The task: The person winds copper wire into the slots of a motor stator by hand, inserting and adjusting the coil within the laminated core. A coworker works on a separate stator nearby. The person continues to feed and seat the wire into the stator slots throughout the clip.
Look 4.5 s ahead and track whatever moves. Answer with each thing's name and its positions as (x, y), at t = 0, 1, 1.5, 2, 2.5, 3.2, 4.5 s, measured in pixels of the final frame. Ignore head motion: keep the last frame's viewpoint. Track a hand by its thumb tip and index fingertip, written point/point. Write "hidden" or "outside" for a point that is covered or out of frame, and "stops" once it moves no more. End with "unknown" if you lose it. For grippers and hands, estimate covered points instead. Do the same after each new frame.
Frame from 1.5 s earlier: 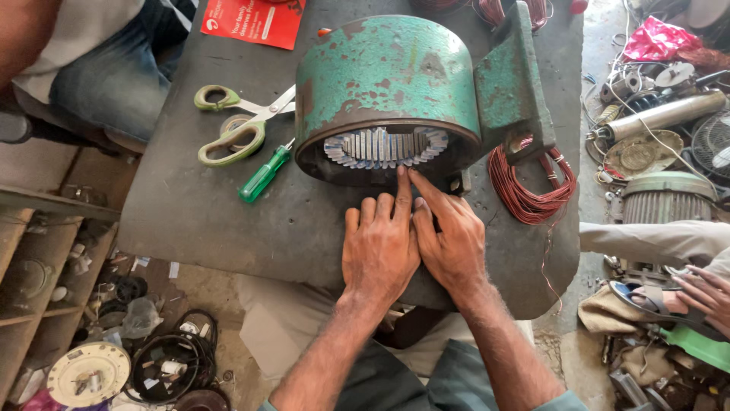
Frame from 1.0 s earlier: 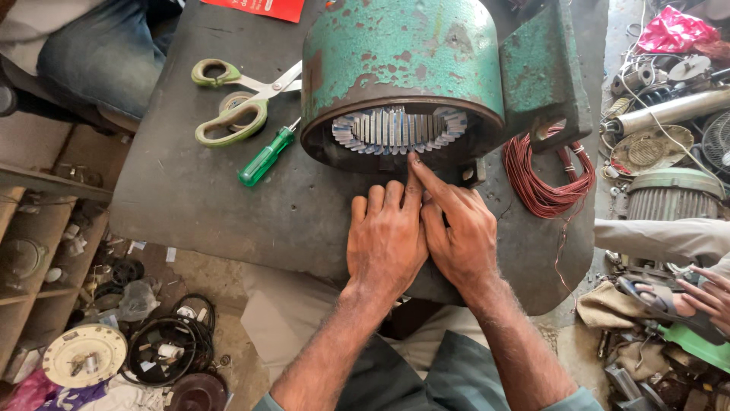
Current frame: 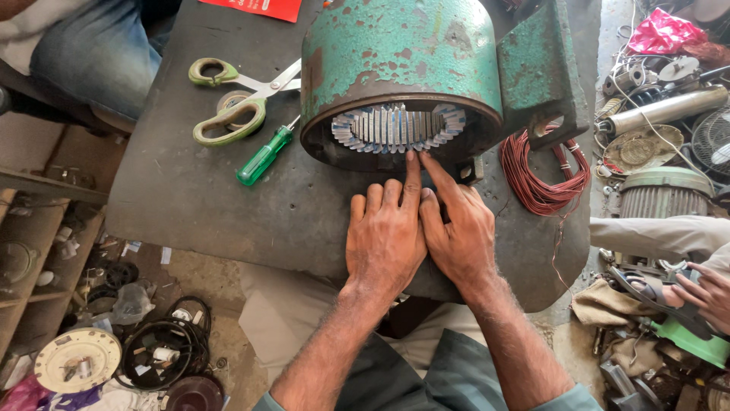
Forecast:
right hand: (429, 195)/(427, 156) (427, 192)/(442, 140) (427, 193)/(441, 141) (429, 194)/(440, 147) (429, 193)/(430, 158) (429, 198)/(418, 160) (430, 195)/(422, 156)

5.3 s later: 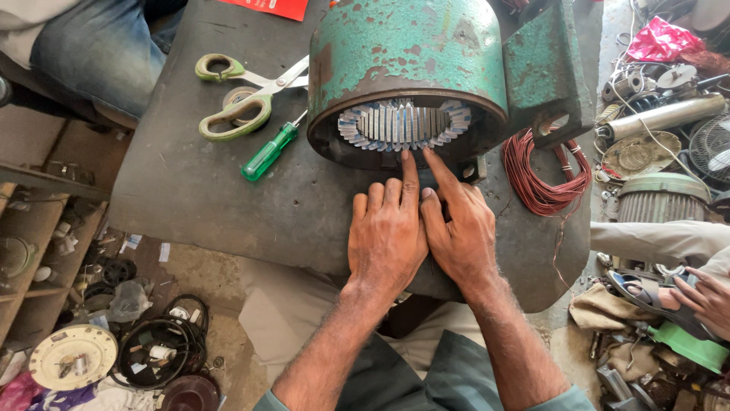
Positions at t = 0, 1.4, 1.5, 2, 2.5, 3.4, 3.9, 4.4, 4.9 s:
left hand: (421, 202)/(403, 155) (422, 205)/(402, 159) (423, 204)/(402, 157) (423, 207)/(406, 158) (422, 209)/(408, 158) (421, 206)/(408, 159) (415, 210)/(410, 158) (417, 213)/(412, 159) (418, 217)/(416, 162)
right hand: (428, 194)/(431, 153) (431, 197)/(440, 148) (436, 196)/(441, 150) (434, 206)/(439, 151) (434, 206)/(440, 151) (432, 205)/(439, 155) (434, 201)/(436, 157) (438, 205)/(440, 154) (440, 206)/(444, 154)

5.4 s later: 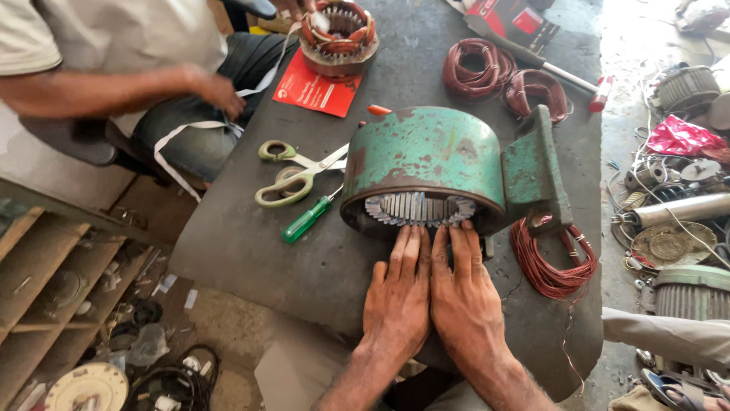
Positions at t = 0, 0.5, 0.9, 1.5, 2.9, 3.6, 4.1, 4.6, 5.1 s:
green motor stator housing: (428, 172) (428, 172) (428, 172) (428, 172) (436, 156) (441, 155) (444, 152) (459, 149) (457, 140)
left hand: (424, 283)/(422, 232) (421, 283)/(419, 234) (419, 284)/(419, 235) (430, 279)/(412, 233) (408, 269)/(413, 212) (405, 277)/(408, 207) (409, 276)/(412, 206) (408, 273)/(418, 199) (396, 255)/(414, 196)
right hand: (442, 278)/(445, 231) (439, 279)/(441, 232) (439, 278)/(441, 232) (524, 216)/(536, 193) (405, 172)/(464, 72) (398, 168)/(479, 69) (410, 171)/(483, 69) (414, 148)/(499, 76) (419, 141)/(502, 67)

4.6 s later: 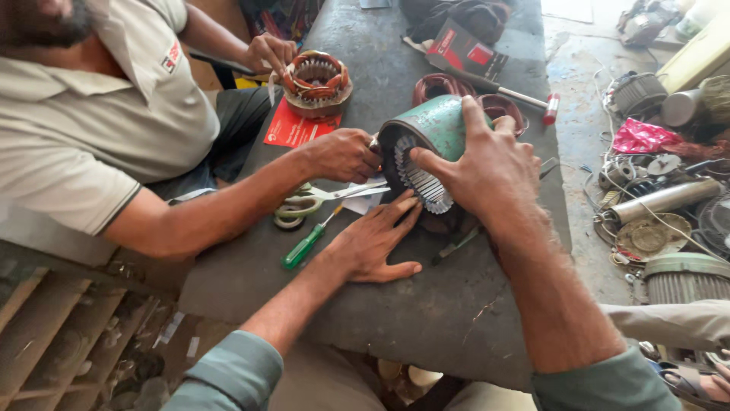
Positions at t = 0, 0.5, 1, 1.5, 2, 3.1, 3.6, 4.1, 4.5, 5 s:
left hand: (419, 267)/(418, 203) (406, 252)/(415, 200) (409, 259)/(416, 198) (417, 253)/(418, 200) (374, 229)/(401, 213) (382, 224)/(404, 216) (385, 217)/(412, 209) (385, 224)/(406, 211) (380, 214)/(406, 209) (392, 226)/(420, 214)
right hand: (411, 159)/(470, 95) (414, 153)/(472, 88) (480, 288)/(489, 282) (430, 330)/(434, 318) (431, 326)/(433, 316) (432, 324)/(433, 315) (433, 324)/(433, 313) (433, 327)/(434, 317) (434, 325)/(435, 314) (448, 335)/(444, 332)

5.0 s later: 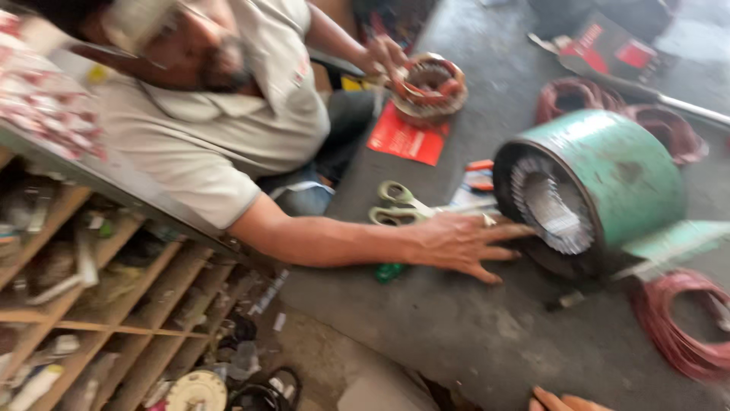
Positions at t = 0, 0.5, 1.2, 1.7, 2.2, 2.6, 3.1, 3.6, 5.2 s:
green motor stator housing: (591, 192) (591, 192) (591, 192) (591, 192) (591, 192) (591, 192) (591, 192) (591, 192) (579, 247)
left hand: (484, 261)/(518, 252) (481, 254)/(513, 254) (477, 271)/(504, 261) (480, 272)/(506, 260) (481, 273)/(508, 262) (480, 270)/(503, 263) (487, 272)/(508, 253) (473, 268)/(490, 279) (482, 253)/(497, 243)
right hand: (534, 390)/(529, 385) (535, 398)/(537, 392) (528, 391)/(532, 382) (529, 390)/(531, 380) (528, 389)/(533, 381) (529, 388)/(533, 379) (528, 388)/(532, 379) (528, 389)/(532, 381) (636, 295)/outside

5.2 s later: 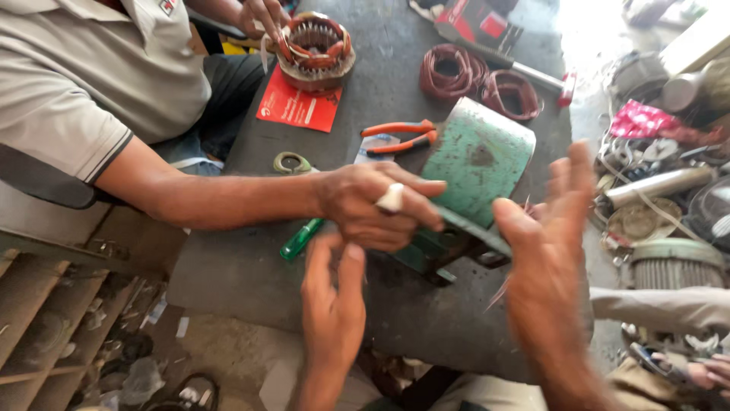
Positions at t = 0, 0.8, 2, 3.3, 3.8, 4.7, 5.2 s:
green motor stator housing: (470, 183) (456, 137) (486, 156) (467, 172) (469, 131) (484, 126) (474, 126)
left hand: (388, 197)/(402, 190) (469, 240)/(446, 206) (442, 258)/(429, 215) (396, 285)/(402, 283) (404, 245)/(420, 259) (432, 191)/(431, 172) (436, 184)/(433, 159)
right hand: (513, 217)/(584, 162) (412, 142)/(478, 82) (469, 155)/(527, 131) (468, 187)/(457, 177) (505, 106)/(478, 114) (475, 76)/(498, 46) (463, 76)/(490, 49)

